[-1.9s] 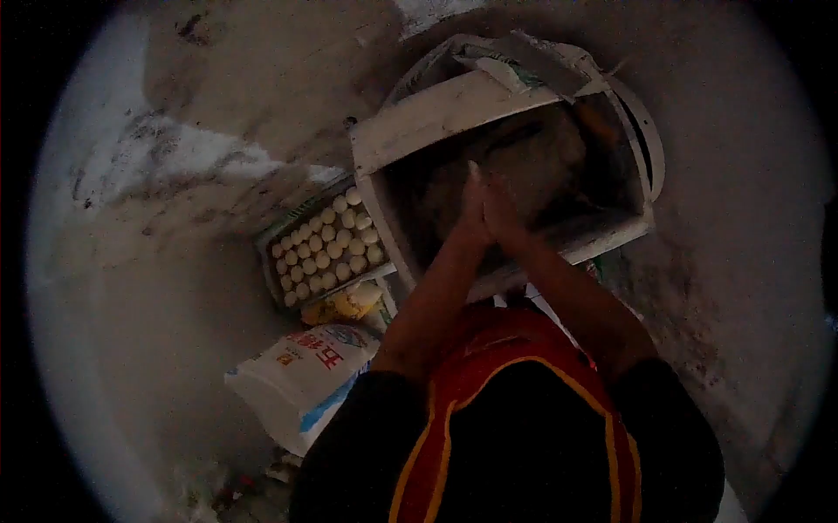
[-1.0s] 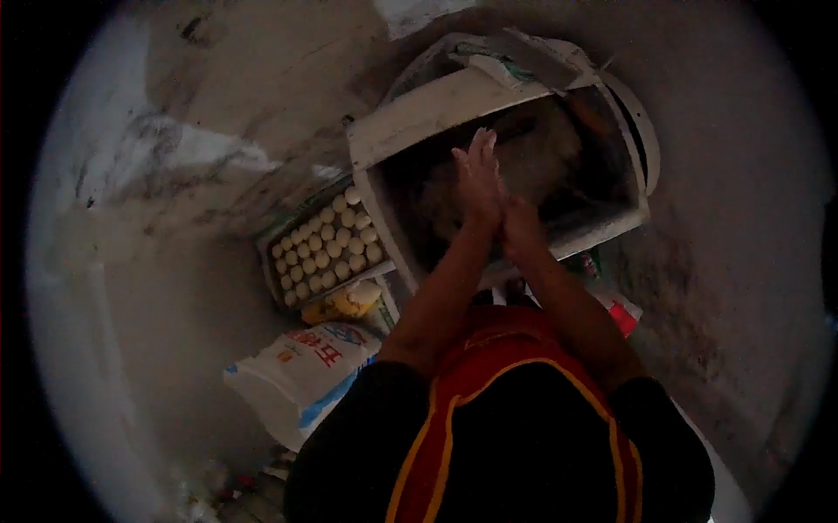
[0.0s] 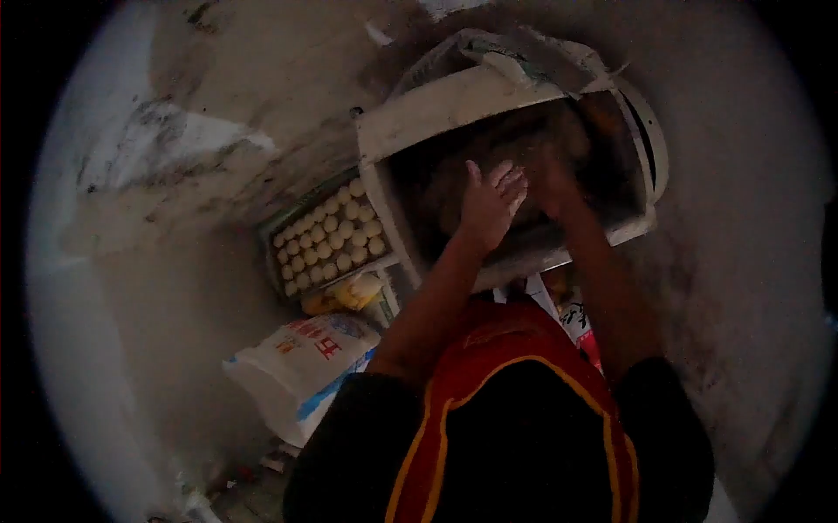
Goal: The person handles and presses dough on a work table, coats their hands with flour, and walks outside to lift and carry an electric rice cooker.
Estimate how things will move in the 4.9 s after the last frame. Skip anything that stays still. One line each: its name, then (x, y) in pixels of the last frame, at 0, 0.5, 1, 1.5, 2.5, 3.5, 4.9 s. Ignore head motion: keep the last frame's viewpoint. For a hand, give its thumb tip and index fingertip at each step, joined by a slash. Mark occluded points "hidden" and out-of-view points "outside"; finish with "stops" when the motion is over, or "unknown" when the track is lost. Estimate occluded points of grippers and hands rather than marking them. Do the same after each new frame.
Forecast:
left hand: (482, 166)/(514, 160) (543, 197)/(524, 166) (473, 153)/(506, 141) (488, 166)/(510, 154) (525, 190)/(529, 170) (465, 145)/(496, 137) (516, 194)/(512, 172)
right hand: (535, 149)/(511, 148) (519, 159)/(512, 160) (531, 174)/(521, 148) (500, 167)/(499, 167) (527, 131)/(516, 130) (532, 149)/(520, 151) (579, 171)/(574, 160)

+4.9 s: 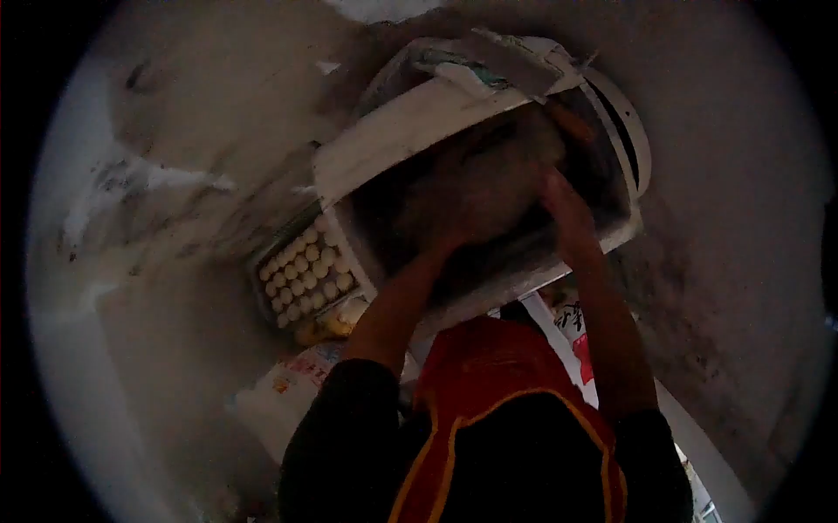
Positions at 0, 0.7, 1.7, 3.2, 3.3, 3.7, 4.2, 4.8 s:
left hand: (490, 213)/(484, 190) (509, 226)/(513, 201) (437, 174)/(475, 148) (487, 213)/(470, 141) (409, 189)/(438, 129) (389, 191)/(445, 133) (439, 214)/(471, 165) (476, 223)/(467, 180)
right hand: (553, 186)/(548, 172) (583, 225)/(612, 195) (477, 194)/(472, 157) (451, 200)/(459, 165) (444, 209)/(455, 171) (445, 203)/(448, 163) (458, 173)/(455, 154) (468, 194)/(474, 191)

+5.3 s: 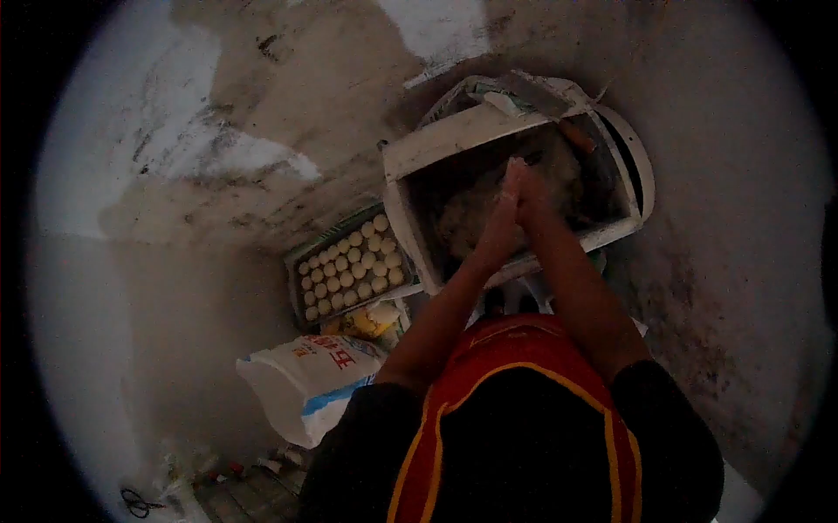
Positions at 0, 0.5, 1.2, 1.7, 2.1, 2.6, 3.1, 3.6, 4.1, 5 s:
left hand: (532, 199)/(518, 162) (434, 163)/(471, 142) (432, 156)/(456, 127) (407, 157)/(442, 127) (421, 140)/(458, 117) (500, 178)/(498, 162) (479, 180)/(486, 182) (468, 176)/(471, 187) (512, 194)/(514, 176) (501, 184)/(496, 172)
right hand: (506, 171)/(508, 178) (495, 180)/(483, 170) (475, 189)/(469, 183) (483, 179)/(466, 176) (481, 175)/(469, 169) (491, 158)/(482, 171) (514, 155)/(510, 157) (512, 191)/(512, 193) (512, 162)/(496, 159) (492, 192)/(492, 171)

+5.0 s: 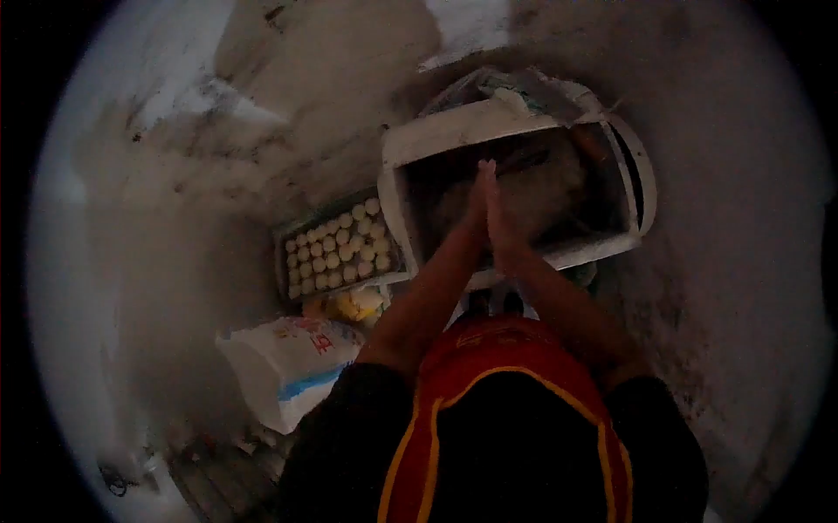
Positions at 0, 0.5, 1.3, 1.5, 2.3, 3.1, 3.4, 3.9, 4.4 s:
left hand: (502, 188)/(497, 173) (499, 202)/(508, 172) (480, 165)/(477, 188) (484, 170)/(482, 187) (461, 167)/(490, 160) (490, 173)/(501, 152) (517, 183)/(510, 155) (506, 196)/(521, 162) (453, 171)/(501, 159)
right hand: (493, 198)/(494, 174) (497, 179)/(489, 168) (520, 178)/(505, 177) (520, 182)/(505, 183) (521, 186)/(511, 179) (519, 168)/(506, 171) (505, 172)/(509, 173) (511, 171)/(507, 166) (518, 157)/(511, 158)

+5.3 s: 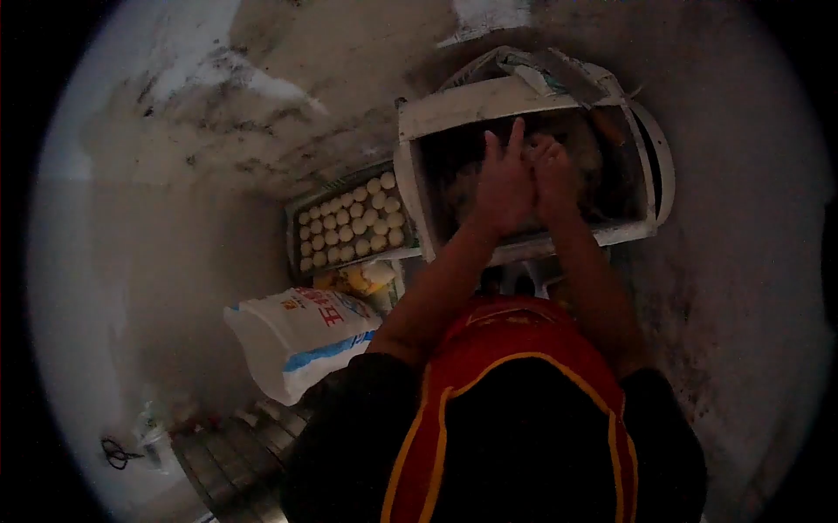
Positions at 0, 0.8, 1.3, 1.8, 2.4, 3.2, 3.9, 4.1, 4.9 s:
left hand: (536, 173)/(533, 134) (438, 123)/(467, 89) (452, 123)/(500, 105) (476, 131)/(537, 134) (489, 142)/(524, 154) (505, 139)/(544, 150) (541, 185)/(537, 131) (529, 189)/(530, 142) (508, 183)/(520, 160)
right hand: (531, 145)/(533, 139) (507, 146)/(485, 150) (490, 160)/(498, 140) (495, 157)/(499, 142) (503, 151)/(500, 159) (521, 141)/(499, 143) (531, 140)/(506, 144) (527, 150)/(521, 150) (528, 156)/(517, 152)

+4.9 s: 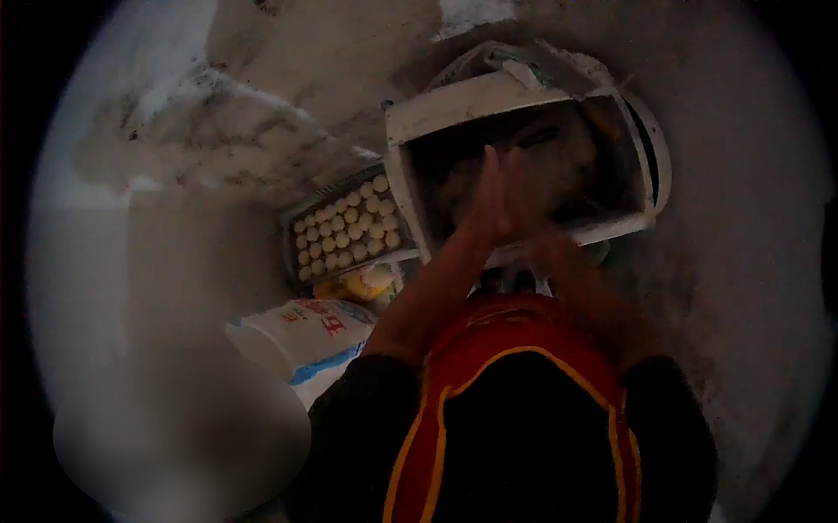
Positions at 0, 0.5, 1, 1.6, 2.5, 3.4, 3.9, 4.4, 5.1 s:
left hand: (504, 181)/(515, 158) (436, 138)/(488, 120) (485, 156)/(519, 130) (436, 145)/(484, 122) (498, 156)/(501, 172) (531, 158)/(527, 148) (644, 326)/(641, 313) (612, 505)/(609, 499) outside
right hand: (522, 154)/(510, 150) (523, 165)/(516, 159) (537, 150)/(515, 151) (515, 162)/(502, 157) (540, 172)/(539, 171) (574, 143)/(575, 126) (613, 383)/(622, 371) (587, 513)/(589, 508) outside

